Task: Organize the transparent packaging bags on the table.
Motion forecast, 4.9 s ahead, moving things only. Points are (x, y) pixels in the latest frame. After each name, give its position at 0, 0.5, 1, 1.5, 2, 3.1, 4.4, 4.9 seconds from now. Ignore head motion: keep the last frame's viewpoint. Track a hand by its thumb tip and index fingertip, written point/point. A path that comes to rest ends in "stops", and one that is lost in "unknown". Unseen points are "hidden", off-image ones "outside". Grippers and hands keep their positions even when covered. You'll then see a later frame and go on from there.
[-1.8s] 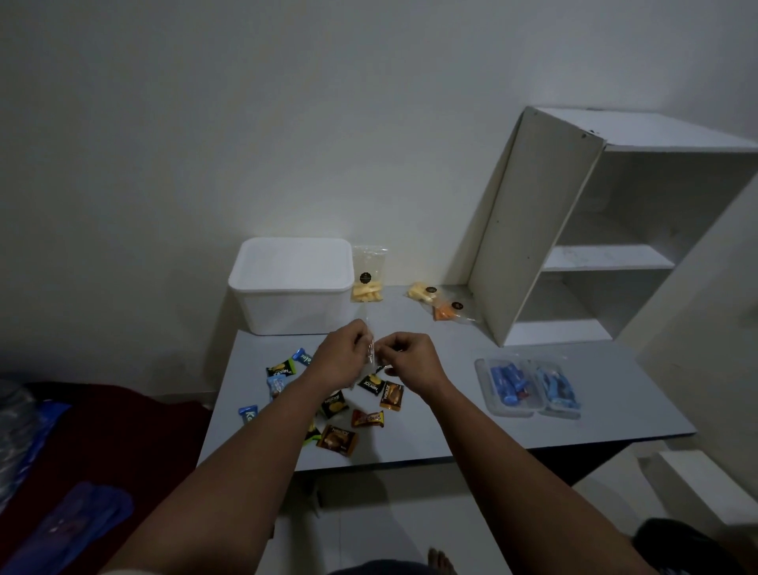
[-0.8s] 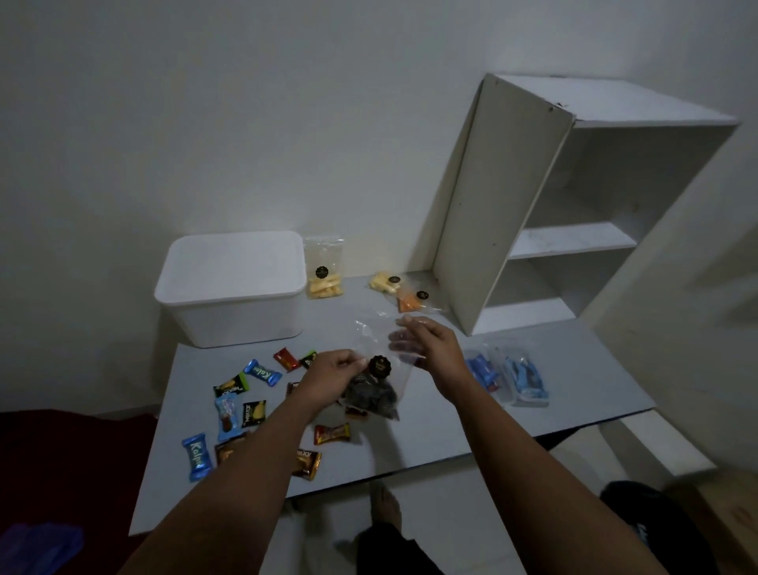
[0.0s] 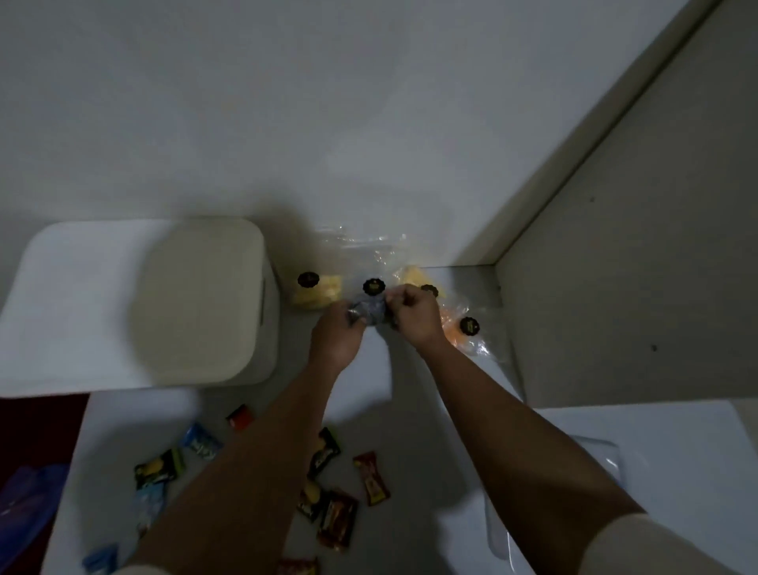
clear bag of dark snacks: (373, 296) (357, 278) stops
clear bag of pale yellow sticks: (416, 281) (412, 288) (416, 287) (413, 384) (312, 563) outside outside outside
left hand: (365, 319)/(363, 314) (362, 306)/(352, 299) (422, 329)/(421, 320) (411, 410)/(403, 432) outside outside outside outside
right hand: (391, 301)/(384, 304) (436, 273)/(437, 268) (449, 296)/(455, 302) (404, 376)/(418, 387) outside outside outside outside

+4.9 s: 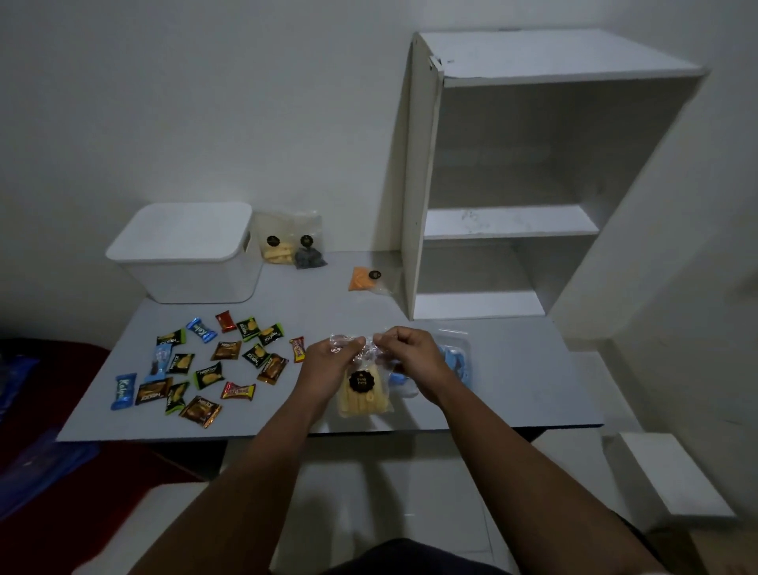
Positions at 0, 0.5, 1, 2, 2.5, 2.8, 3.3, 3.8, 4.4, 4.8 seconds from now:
clear bag of pale yellow sticks: (362, 383) (358, 378) (371, 372) (354, 361) (317, 324) (279, 317) (248, 330) (288, 300) (331, 257) (332, 250)
left hand: (360, 339)/(366, 347) (361, 338)/(365, 347) (350, 319)/(363, 339) (338, 321)/(346, 336) (307, 308)/(306, 326) (267, 284)/(263, 302) (240, 297)/(240, 310) (277, 280)/(280, 282) (313, 247)/(316, 254) (315, 245)/(317, 243)
right hand: (376, 338)/(375, 348) (375, 342)/(372, 348) (393, 327)/(389, 334) (353, 327)/(347, 329) (319, 304)/(315, 312) (274, 296)/(273, 295) (252, 302)/(249, 311) (295, 256)/(286, 261) (337, 253)/(335, 246) (346, 248)/(353, 240)

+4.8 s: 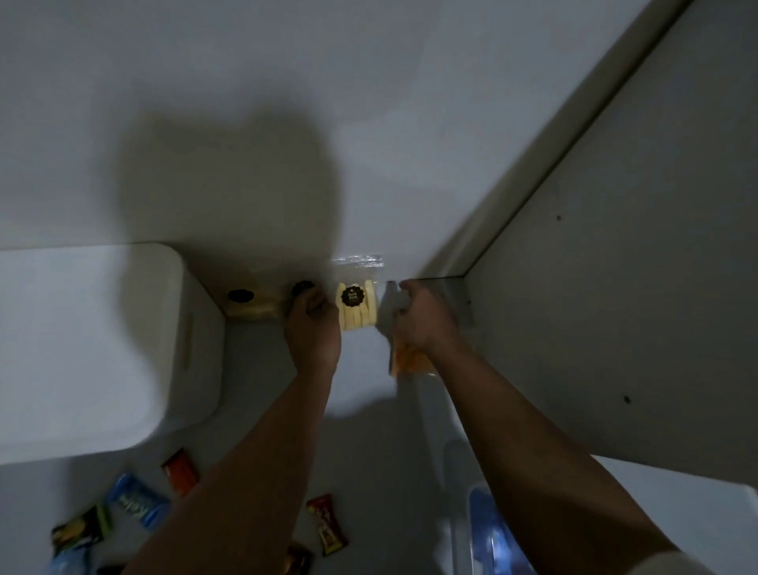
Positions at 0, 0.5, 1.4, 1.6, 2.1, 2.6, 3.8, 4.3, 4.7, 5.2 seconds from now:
clear bag of orange snacks: (409, 360) (412, 367) outside outside outside outside outside outside outside outside
left hand: (330, 309)/(330, 299) (356, 403)/(356, 391) outside outside outside outside outside outside outside outside
right hand: (391, 315)/(397, 288) (427, 382)/(440, 387) outside outside outside outside outside outside outside outside

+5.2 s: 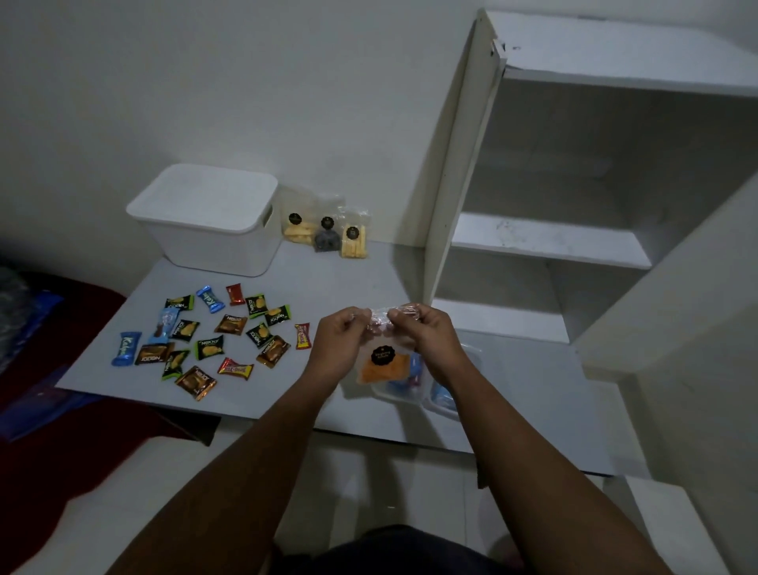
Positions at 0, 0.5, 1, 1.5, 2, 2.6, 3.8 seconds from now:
clear bag of orange snacks: (383, 354) (386, 348) (377, 337) (337, 338) (234, 323) (199, 321) (181, 324)
left hand: (366, 312)/(376, 323) (382, 310)/(383, 322) (350, 294)/(365, 312) (311, 289)/(318, 301) (251, 274)/(240, 299) (215, 286)/(201, 302) (189, 302)/(183, 318)
right hand: (393, 315)/(389, 320) (400, 309)/(394, 314) (391, 296)/(384, 305) (346, 304)/(346, 313) (255, 292)/(249, 295) (226, 291)/(222, 300) (208, 297)/(209, 304)

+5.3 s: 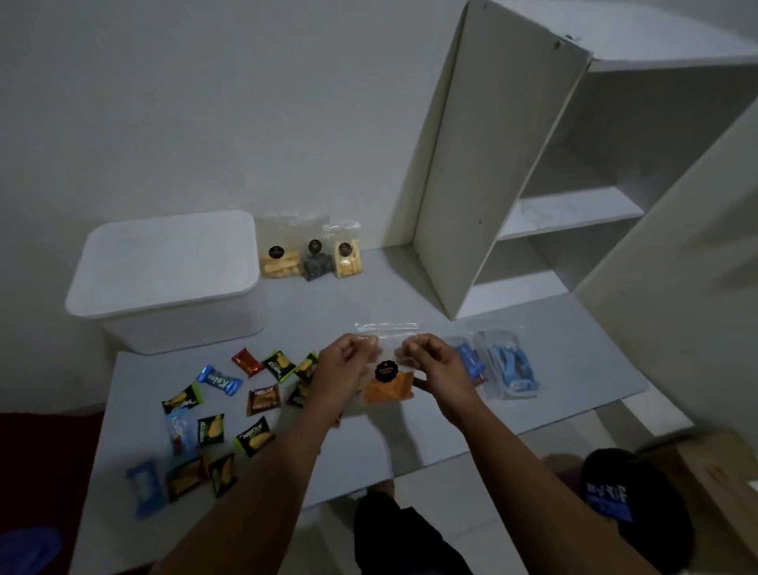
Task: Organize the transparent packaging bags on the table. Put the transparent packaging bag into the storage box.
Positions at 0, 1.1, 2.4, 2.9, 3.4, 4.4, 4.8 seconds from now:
clear bag of orange snacks: (387, 372) (377, 239) stops
white storage box lid: (166, 261) (166, 261) (174, 262) (162, 235) (348, 283) (368, 303) (369, 303)
left hand: (370, 340)/(377, 347) (366, 231)/(360, 236) (102, 268)/(88, 278) (50, 251)/(63, 252) (282, 299)/(285, 274) (328, 317)/(310, 313) (337, 317)/(318, 313)
right hand: (411, 346)/(405, 350) (392, 234)/(389, 227) (240, 265)/(250, 263) (244, 227)/(243, 222) (418, 285)/(416, 297) (415, 304)/(426, 308) (415, 306)/(423, 307)

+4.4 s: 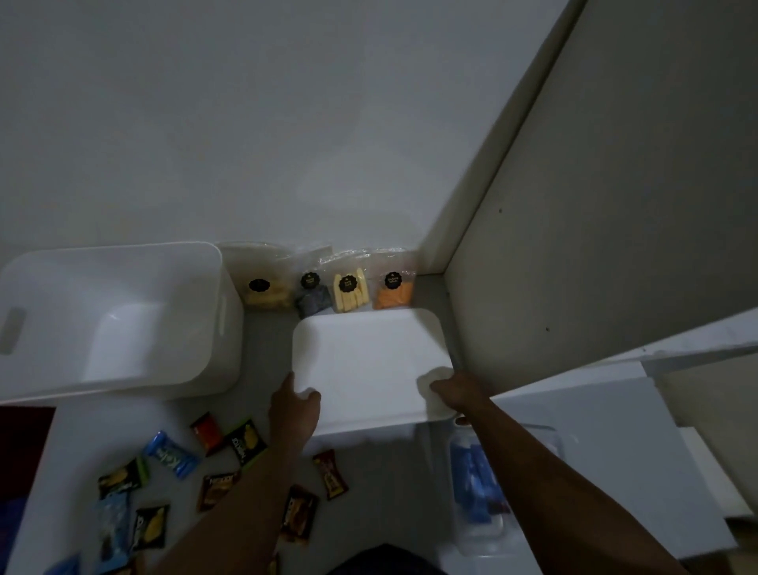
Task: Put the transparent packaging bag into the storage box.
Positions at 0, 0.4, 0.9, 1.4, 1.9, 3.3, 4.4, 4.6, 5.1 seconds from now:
clear bag of dark snacks: (313, 292) (313, 292) (313, 292) (314, 286) (320, 282) (141, 285) (166, 309) stops
clear bag of pale yellow sticks: (349, 287) (349, 287) (349, 287) (349, 287) (349, 287) (349, 287) (349, 287) (349, 287) (382, 276)
clear bag of orange snacks: (393, 287) (393, 287) (393, 287) (393, 287) (393, 287) (393, 287) (393, 287) (393, 287) (420, 284)
clear bag of yellow wafers: (265, 290) (265, 290) (265, 290) (266, 287) (269, 286) (92, 294) (109, 312) stops
left hand: (313, 391)/(295, 375) (324, 394)/(304, 376) (293, 360)/(265, 339) (278, 293)/(251, 284) (272, 283)/(235, 281) (55, 299)/(53, 295) (167, 260)/(175, 247) (291, 282)/(291, 271) (371, 286)/(354, 274)
right hand: (431, 385)/(446, 384) (431, 388)/(443, 383) (377, 358)/(383, 340) (303, 312)/(304, 297) (311, 284)/(348, 267) (160, 275)/(144, 273) (248, 283)/(233, 278) (357, 302)/(359, 291) (426, 271)/(431, 290)

